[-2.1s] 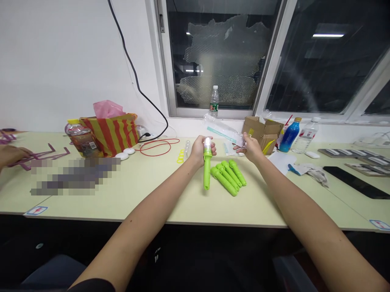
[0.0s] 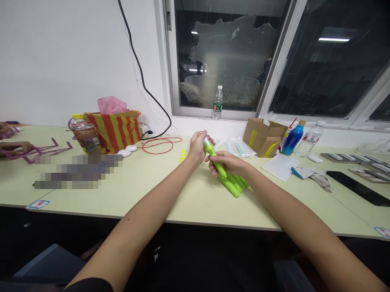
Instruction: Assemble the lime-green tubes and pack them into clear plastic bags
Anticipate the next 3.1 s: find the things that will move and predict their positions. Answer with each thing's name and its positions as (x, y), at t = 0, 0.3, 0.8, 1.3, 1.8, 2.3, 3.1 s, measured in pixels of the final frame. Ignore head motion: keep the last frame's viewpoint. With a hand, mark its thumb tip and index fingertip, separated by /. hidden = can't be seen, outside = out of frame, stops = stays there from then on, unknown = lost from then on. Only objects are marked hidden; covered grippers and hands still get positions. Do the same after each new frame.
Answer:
left hand: (208, 131)/(205, 135) (210, 129)/(206, 138) (208, 131)/(201, 140) (209, 127)/(201, 137) (207, 125)/(201, 135) (207, 123)/(200, 136) (201, 122)/(198, 134)
right hand: (211, 159)/(209, 161) (205, 165)/(210, 169) (205, 165)/(213, 166) (207, 157)/(208, 167) (204, 157)/(209, 161) (212, 153)/(205, 164) (211, 150)/(207, 161)

